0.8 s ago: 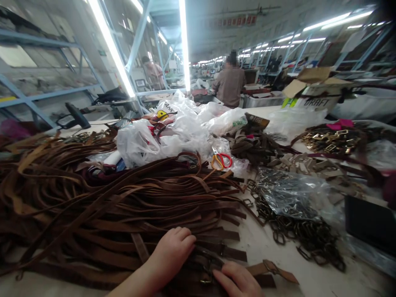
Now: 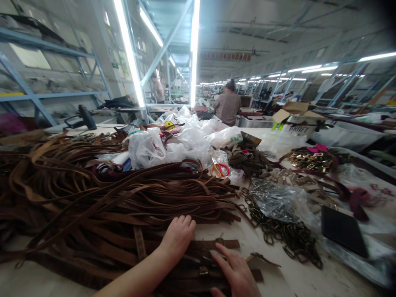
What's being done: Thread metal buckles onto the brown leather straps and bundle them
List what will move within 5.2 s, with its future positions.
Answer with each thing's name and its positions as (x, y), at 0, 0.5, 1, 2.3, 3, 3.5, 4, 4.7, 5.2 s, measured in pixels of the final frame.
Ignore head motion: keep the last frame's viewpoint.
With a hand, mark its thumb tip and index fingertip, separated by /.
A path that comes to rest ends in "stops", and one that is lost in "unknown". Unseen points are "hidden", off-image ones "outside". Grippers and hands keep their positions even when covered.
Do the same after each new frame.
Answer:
brown leather strap: (213, 245) (210, 235) (216, 239) (208, 233) (222, 236) (220, 235) (211, 239) (206, 239) (203, 242)
metal slider buckle: hidden hidden hidden (227, 237) (242, 240) (235, 240) (220, 243) (208, 245) (207, 252)
left hand: (190, 229)/(194, 227) (207, 235)/(208, 237) (216, 243)/(217, 246) (207, 236)/(207, 239) (215, 241)/(228, 229) (220, 237)/(221, 242) (205, 248)/(215, 232) (201, 241)/(205, 240) (198, 240)/(201, 246)
right hand: (215, 288)/(214, 255) (246, 242)/(242, 238) (265, 225)/(264, 228) (228, 237)/(227, 230) (243, 237)/(242, 235) (236, 239)/(235, 236) (222, 244)/(222, 240) (206, 243)/(210, 245) (204, 243)/(207, 245)

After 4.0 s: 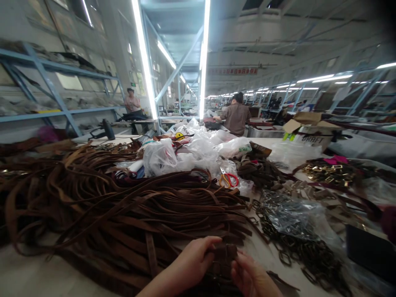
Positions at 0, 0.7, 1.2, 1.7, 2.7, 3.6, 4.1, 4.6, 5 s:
brown leather strap: (220, 251) (215, 248) (212, 252) (223, 267) (231, 268) (231, 268) hidden hidden hidden
metal slider buckle: (230, 252) (217, 251) (216, 260) (216, 268) hidden (220, 266) (220, 266) (220, 266) hidden
brown leather strap: hidden hidden hidden (226, 249) (232, 250) (236, 242) (235, 255) (225, 247) (220, 245)
metal slider buckle: hidden hidden hidden hidden hidden (251, 249) (239, 256) (227, 248) (222, 247)
left hand: (214, 257)/(224, 242) (210, 248)/(215, 249) (207, 249)/(210, 255) (214, 280)/(218, 267) (218, 249)/(226, 249) (228, 245)/(229, 249) (230, 252)/(229, 256) (224, 248)/(222, 256) (215, 242)/(218, 247)
right hand: (231, 254)/(232, 251) (215, 251)/(220, 254) (213, 252)/(216, 256) (234, 269)/(233, 261) (245, 258)/(240, 257) (258, 249)/(257, 246) (240, 257)/(237, 251) (226, 245)/(229, 250) (221, 246)/(227, 251)

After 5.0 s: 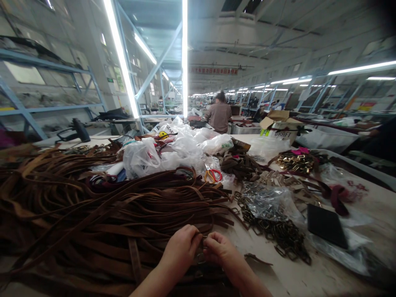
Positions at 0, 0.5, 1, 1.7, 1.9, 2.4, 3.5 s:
brown leather strap: (203, 238) (204, 243) (204, 251) (209, 253) (211, 252) (195, 263) hidden
metal slider buckle: (205, 240) (205, 245) (207, 248) (210, 251) (205, 255) (202, 263) hidden
brown leather strap: hidden hidden hidden hidden hidden (197, 248) (211, 242)
left hand: (198, 236)/(201, 241) (199, 244)/(205, 223) (199, 260)/(208, 229) (206, 262)/(208, 255) (207, 264)/(208, 255) (184, 251)/(185, 256) (199, 251)/(205, 244)
right hand: (204, 239)/(210, 243) (205, 240)/(211, 246) (204, 251)/(206, 259) (209, 253)/(214, 250) (218, 253)/(223, 250) (214, 258)/(209, 244) (223, 237)/(228, 233)

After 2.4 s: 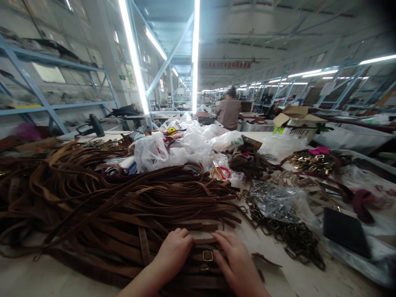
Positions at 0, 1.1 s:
brown leather strap: (203, 241) (217, 236)
left hand: (190, 243)/(191, 247) (205, 244)/(211, 238)
right hand: (220, 251)/(215, 238) (230, 233)/(235, 229)

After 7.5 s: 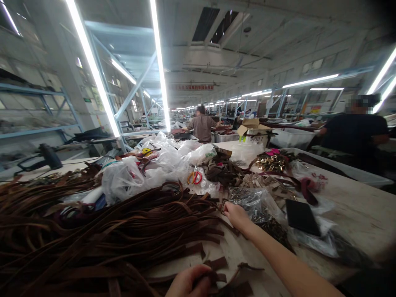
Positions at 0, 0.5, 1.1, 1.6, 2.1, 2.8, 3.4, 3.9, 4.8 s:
brown leather strap: (214, 266) (199, 246) (202, 249) (202, 246) (204, 254) (204, 262) (199, 255) (187, 254) (192, 278)
metal slider buckle: (224, 208) (205, 250) (207, 250) (215, 248) (210, 257) (211, 263) (199, 259) (191, 256) (204, 275)
left hand: (211, 276)/(214, 277) (201, 248)/(201, 253) (204, 252)/(205, 257) (204, 250)/(202, 255) (202, 261)/(208, 250) (202, 271)/(208, 243) (199, 258)/(205, 259) (184, 254)/(184, 257) (195, 287)/(194, 273)
right hand: (225, 214)/(224, 214) (206, 254)/(207, 251) (210, 249)/(209, 243) (218, 248)/(218, 246) (213, 255)/(213, 255) (213, 257)/(215, 260) (199, 252)/(203, 259) (190, 257)/(194, 260) (224, 274)/(222, 267)

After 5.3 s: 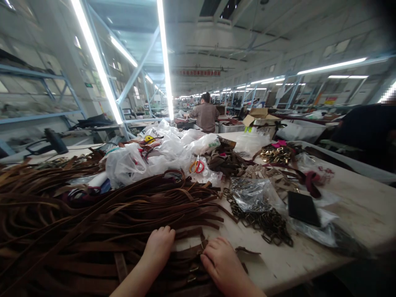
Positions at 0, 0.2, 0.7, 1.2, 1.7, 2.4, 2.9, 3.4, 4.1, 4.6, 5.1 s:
brown leather strap: (187, 233) (187, 233) (213, 242) (200, 233) (193, 233) (195, 235) (194, 234) (191, 242) (194, 240) stops
metal slider buckle: hidden hidden (243, 221) (225, 229) (196, 240) (199, 243) (198, 239) (198, 245) (199, 240) stops
left hand: (168, 237)/(172, 238) (167, 236)/(172, 238) (203, 247)/(209, 241) (197, 235)/(198, 236) (195, 238)/(194, 246) (196, 242)/(192, 241) (196, 243)/(190, 243) (197, 251)/(192, 248) (198, 241)/(192, 242) (196, 247)/(195, 249) (191, 238)/(190, 243)
right hand: (204, 255)/(204, 261) (225, 241)/(224, 246) (247, 224)/(246, 227) (210, 240)/(209, 244) (200, 237)/(199, 234) (199, 237)/(200, 236) (199, 237)/(200, 235) (199, 236)/(200, 235) (195, 234)/(196, 233) (201, 232)/(203, 235) (205, 237)/(203, 240)

